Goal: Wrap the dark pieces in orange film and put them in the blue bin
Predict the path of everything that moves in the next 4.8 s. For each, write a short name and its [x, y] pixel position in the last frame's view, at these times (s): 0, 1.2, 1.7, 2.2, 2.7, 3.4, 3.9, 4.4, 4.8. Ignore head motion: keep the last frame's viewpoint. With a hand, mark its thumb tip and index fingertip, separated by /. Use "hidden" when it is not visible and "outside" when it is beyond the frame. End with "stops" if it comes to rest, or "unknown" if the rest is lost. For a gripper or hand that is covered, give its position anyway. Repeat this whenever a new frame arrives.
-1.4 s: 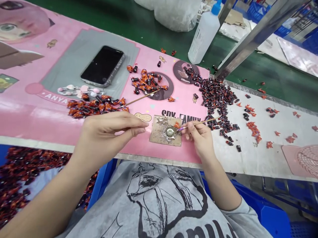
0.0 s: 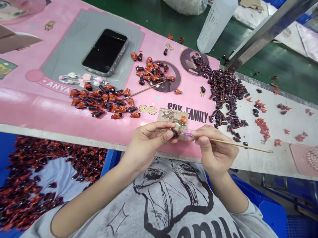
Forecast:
purple-tipped wooden stick: [228, 143] [236, 139] [258, 140] [269, 140] [276, 140] [243, 180] [229, 208] [218, 195] [209, 167]
small dark plastic piece: [174, 133] [182, 143] [193, 143] [199, 139] [201, 137] [219, 165] [195, 169] [188, 167] [185, 148]
small orange plastic piece: hidden hidden hidden hidden [269, 128] [224, 152] [200, 172] [191, 171] [189, 152]
left hand: [181, 133]/[174, 125] [190, 143]/[182, 133] [197, 146]/[191, 136] [208, 139]/[195, 132] [206, 136]/[198, 131] [228, 169]/[222, 159] [203, 174]/[199, 165] [198, 165]/[191, 167] [195, 145]/[186, 143]
right hand: [198, 135]/[190, 133] [222, 132]/[207, 133] [296, 138]/[274, 140] [265, 132]/[261, 127] [275, 126]/[266, 127] [220, 152]/[228, 151] [197, 172]/[197, 172] [190, 165]/[186, 166] [183, 152]/[182, 147]

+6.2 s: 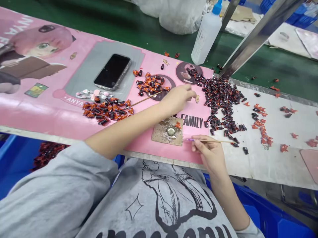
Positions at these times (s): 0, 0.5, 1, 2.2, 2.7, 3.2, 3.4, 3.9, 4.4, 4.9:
purple-tipped wooden stick: [211, 141] [195, 128] [195, 132] [195, 149] [202, 140] [203, 146] [209, 147] [283, 163] [251, 162] [205, 161]
small dark plastic piece: [196, 97] [155, 129] [151, 131] [162, 135] [163, 138] [166, 141] [168, 142] [166, 140] [176, 143] [187, 146]
small orange plastic piece: hidden hidden hidden hidden hidden hidden hidden [290, 152] [252, 148] [198, 143]
left hand: [188, 99]/[195, 102] [158, 133]/[157, 127] [154, 130]/[154, 126] [164, 135]/[163, 127] [166, 139]/[163, 131] [171, 142]/[167, 133] [173, 143]/[168, 134] [171, 141]/[173, 134] unknown
right hand: [194, 140]/[192, 139] [173, 128]/[175, 131] [175, 129]/[173, 130] [170, 139]/[162, 138] [179, 135]/[173, 135] [178, 138]/[173, 135] [181, 139]/[177, 137] [287, 148]/[285, 153] unknown

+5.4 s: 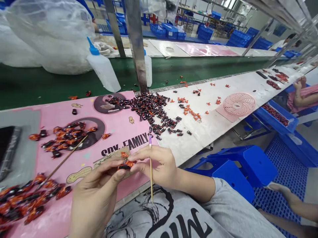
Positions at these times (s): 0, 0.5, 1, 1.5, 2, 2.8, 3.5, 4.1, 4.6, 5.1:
purple-tipped wooden stick: [151, 169] [145, 175] [133, 176] [130, 170] [138, 160] [136, 158] [134, 156] [130, 146] [165, 121] [181, 127]
small dark plastic piece: [124, 167] [122, 169] [110, 173] [111, 171] [121, 159] [120, 159] [118, 156] [115, 143] [91, 132] hidden
small orange plastic piece: [130, 163] [128, 171] [116, 171] [117, 169] [125, 158] [122, 159] [119, 150] [117, 143] [94, 130] hidden
left hand: [126, 168]/[116, 163] [125, 168]/[119, 162] [115, 168]/[114, 168] [113, 164]/[117, 167] [119, 161]/[118, 158] [118, 160]/[122, 158] [138, 130]/[144, 130] [122, 131]/[125, 138] [89, 132]/[98, 130] [151, 132]/[153, 135]
right hand: [128, 168]/[127, 161] [121, 179]/[122, 168] [113, 181]/[108, 170] [112, 172]/[110, 172] [120, 164]/[117, 157] [125, 158]/[120, 161] [123, 159]/[112, 160] [115, 144]/[118, 143] [151, 124]/[149, 115] [182, 125]/[178, 106]

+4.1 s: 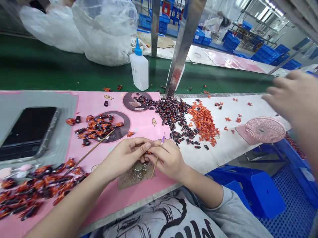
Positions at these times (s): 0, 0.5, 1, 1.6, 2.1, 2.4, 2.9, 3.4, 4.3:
purple-tipped wooden stick: [158, 157] [197, 142] [212, 151] [172, 153] [153, 153] [152, 155] [149, 189] [150, 196] [154, 176]
small dark plastic piece: [147, 153] [121, 132] hidden hidden hidden hidden hidden hidden hidden
small orange plastic piece: [149, 153] [123, 130] hidden hidden hidden hidden hidden hidden hidden
small dark plastic piece: hidden hidden hidden hidden [87, 198] [94, 202] [106, 197] [109, 197] [120, 198]
left hand: [161, 147]/[156, 150] [120, 132]/[126, 130] [171, 141]/[171, 144] [117, 178]/[125, 171] [93, 198]/[90, 189] [96, 202]/[102, 185] [109, 197]/[107, 187] [111, 197]/[109, 186] [122, 197]/[118, 187]
right hand: [147, 154]/[147, 152] [183, 140]/[182, 131] [217, 151]/[210, 126] [156, 155]/[157, 153] [132, 163]/[139, 161] [134, 161]/[139, 161] [123, 193]/[119, 193] [121, 200]/[117, 201] [136, 181]/[134, 183]

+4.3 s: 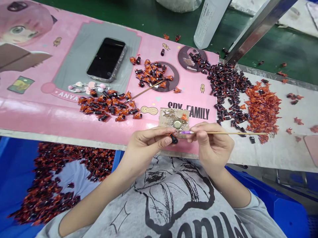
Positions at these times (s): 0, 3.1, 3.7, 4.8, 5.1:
purple-tipped wooden stick: [224, 133] [195, 126] [180, 131] [175, 129] [184, 125]
small dark plastic piece: [174, 139] [171, 111] [157, 123] [157, 125] [139, 113]
small orange plastic piece: hidden [175, 114] [161, 124] [161, 127] [144, 114]
left hand: [179, 139]/[172, 129] [166, 111]/[177, 105] [165, 121]/[161, 120] [160, 123]/[158, 123] [143, 112]/[140, 112]
right hand: [199, 129]/[193, 131] [175, 119]/[172, 110] [159, 130]/[158, 126] [154, 128]/[159, 131] [164, 125]/[165, 111]

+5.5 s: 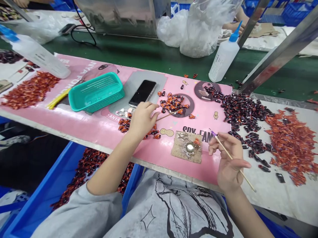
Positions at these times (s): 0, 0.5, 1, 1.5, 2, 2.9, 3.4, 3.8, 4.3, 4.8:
purple-tipped wooden stick: [233, 161] [225, 150] [224, 150] [226, 150] [228, 151] [232, 151] [230, 151] [228, 151] [229, 152] [260, 162]
plain wooden stick: [168, 115] [168, 115] [168, 115] [179, 110] [171, 84] [161, 85] stops
heap of orange-and-dark pieces: [138, 127] [138, 127] [138, 127] [138, 127] [138, 127] [136, 125] [123, 120] [121, 122] stops
left hand: [157, 112]/[160, 108] [155, 113]/[159, 110] [168, 114]/[169, 111] [170, 113]/[173, 113] [167, 83]/[170, 84] [165, 128]/[164, 128] [144, 124]/[145, 126] [163, 122]/[164, 120] [190, 117]/[193, 111] [202, 104]/[204, 100]
right hand: [248, 163]/[218, 135] [207, 143]/[205, 142] [206, 143]/[204, 143] [206, 144]/[204, 145] [211, 144]/[207, 146] [214, 144]/[209, 146] [212, 144]/[208, 145] [209, 145]/[206, 147] [217, 146]/[210, 150] [242, 155]/[235, 156]

